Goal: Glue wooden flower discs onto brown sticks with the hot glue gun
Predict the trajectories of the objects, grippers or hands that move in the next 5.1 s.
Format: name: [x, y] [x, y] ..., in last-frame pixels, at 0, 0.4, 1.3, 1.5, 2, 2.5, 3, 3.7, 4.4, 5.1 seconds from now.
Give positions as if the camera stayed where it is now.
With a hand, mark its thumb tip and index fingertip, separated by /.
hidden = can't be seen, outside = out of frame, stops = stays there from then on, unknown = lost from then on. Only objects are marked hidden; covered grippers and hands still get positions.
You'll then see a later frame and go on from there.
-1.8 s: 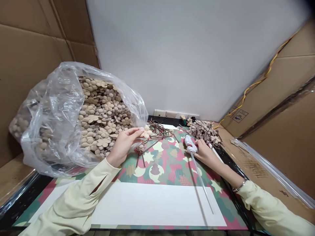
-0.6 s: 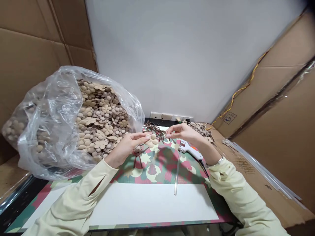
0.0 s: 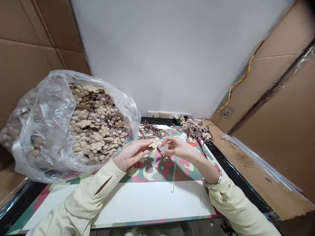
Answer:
thin brown looped stick: [162, 153] [161, 155] [160, 159] [161, 160] [161, 160] [160, 158] [165, 150] [161, 154] [159, 156] [158, 154]
left hand: [154, 141]/[157, 140] [154, 142]/[157, 141] [154, 144]/[157, 144] [154, 145]/[157, 143] [156, 146]/[159, 148] [154, 145]/[158, 148] [151, 141]/[152, 142] [155, 143]/[155, 144] stops
right hand: [163, 153]/[161, 147] [160, 152]/[160, 156] [158, 156]/[158, 160] [158, 155]/[159, 162] [158, 157]/[159, 163] [159, 159]/[160, 162] [167, 155]/[167, 157] [163, 157]/[164, 163] [163, 155]/[163, 160] [164, 154]/[162, 156]

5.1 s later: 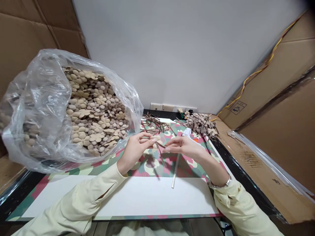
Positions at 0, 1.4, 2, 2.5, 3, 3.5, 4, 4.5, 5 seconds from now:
thin brown looped stick: [160, 149] [163, 152] [163, 152] [162, 152] [163, 153] [164, 153] [167, 149] [161, 147] [158, 152]
left hand: [159, 139]/[156, 138] [157, 138]/[157, 138] [159, 140]/[158, 139] [158, 140]/[156, 140] [158, 139]/[156, 140] [158, 140]/[156, 140] [157, 137]/[158, 137] [156, 137]/[155, 135] [157, 141]/[160, 133]
right hand: [167, 150]/[165, 151] [162, 151]/[161, 159] [163, 150]/[163, 158] [163, 147]/[161, 155] [162, 149]/[160, 157] [162, 148]/[158, 146] [165, 142]/[163, 143] [166, 146]/[162, 138] [162, 146]/[160, 140]

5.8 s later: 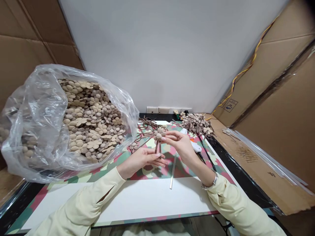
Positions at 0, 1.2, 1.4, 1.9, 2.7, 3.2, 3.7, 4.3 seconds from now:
white hot glue gun: [189, 139] [189, 139] [181, 139] [183, 139] [175, 143] [170, 148] stops
beige wooden flower disc: hidden hidden hidden hidden [140, 141] [143, 145] stops
left hand: [162, 154]/[165, 159] [134, 137]/[139, 132] [134, 132]/[136, 134] [108, 140]/[109, 137] [142, 137]/[138, 136] [144, 142]/[145, 146] [144, 142]/[144, 142] [143, 141]/[142, 145]
right hand: [164, 138]/[165, 135] [195, 131]/[196, 131] [190, 147]/[189, 144] [191, 147]/[188, 146] [172, 153]/[174, 158] [167, 158]/[172, 164] stops

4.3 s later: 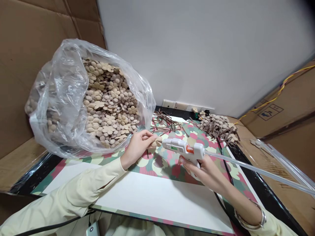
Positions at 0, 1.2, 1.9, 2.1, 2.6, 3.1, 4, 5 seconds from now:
white hot glue gun: [187, 150] [186, 150] [186, 151] [187, 151] [189, 150] [188, 150] [189, 150] [200, 148]
beige wooden flower disc: [157, 142] [156, 141] [156, 140] [156, 140] [157, 140] [157, 140] [156, 138] [151, 134]
left hand: [158, 136]/[156, 139] [158, 135]/[159, 138] [158, 134]/[158, 137] [158, 134]/[158, 135] [158, 135]/[159, 138] [157, 135]/[158, 137] [156, 133]/[157, 134] [151, 129]/[153, 131]
right hand: [182, 161]/[185, 165] [182, 161]/[188, 168] [182, 161]/[188, 169] [182, 162]/[188, 170] [184, 160]/[189, 168] [182, 161]/[189, 168] [185, 162]/[191, 170] [203, 158]/[207, 153]

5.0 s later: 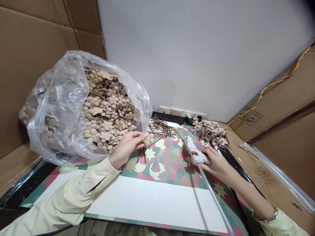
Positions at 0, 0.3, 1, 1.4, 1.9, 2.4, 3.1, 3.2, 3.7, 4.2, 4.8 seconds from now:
white hot glue gun: [194, 153] [198, 148] [206, 150] stops
beige wooden flower disc: [149, 140] [148, 139] [148, 142] [149, 142] [162, 147] [182, 166] [178, 165] [178, 164] [167, 145] [169, 148] [171, 151]
thin brown looped stick: hidden hidden hidden [179, 131] [190, 147] hidden hidden hidden [185, 155] [180, 166] [176, 165]
left hand: [149, 135]/[151, 137] [149, 134]/[148, 135] [150, 137]/[148, 138] [151, 137]/[149, 139] [162, 143]/[162, 146] [184, 160]/[184, 164] [180, 159]/[181, 163] [180, 158]/[180, 163] [169, 141]/[167, 144] [169, 147]/[167, 150] [172, 153]/[170, 153]
right hand: [197, 162]/[201, 157] [199, 161]/[202, 150] [176, 130]/[177, 129] [177, 127]/[178, 126] [190, 143]/[188, 145] [179, 151]/[176, 152] [176, 149]/[176, 146] [176, 148]/[176, 144] [183, 146]/[188, 142] [174, 154]/[179, 151] [174, 155]/[180, 153]

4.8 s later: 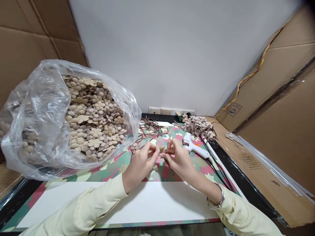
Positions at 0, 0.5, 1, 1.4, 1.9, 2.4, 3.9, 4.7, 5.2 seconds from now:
thin brown looped stick: [166, 163] [167, 164] [165, 159] [165, 162] [164, 160] [168, 160] [165, 157] [161, 162] [159, 166]
left hand: [161, 152]/[159, 152] [161, 151]/[163, 148] [160, 147]/[161, 147] [162, 147]/[162, 147] [160, 146]/[161, 144] [158, 146]/[159, 142] [160, 147]/[160, 144] [161, 147]/[162, 146] [161, 147]/[161, 144]
right hand: [164, 154]/[169, 151] [163, 153]/[171, 152] [164, 155]/[172, 150] [166, 155]/[172, 150] [170, 156]/[168, 145] [163, 153]/[164, 160] [166, 151]/[166, 159] [160, 159]/[160, 158] [163, 150]/[161, 152]

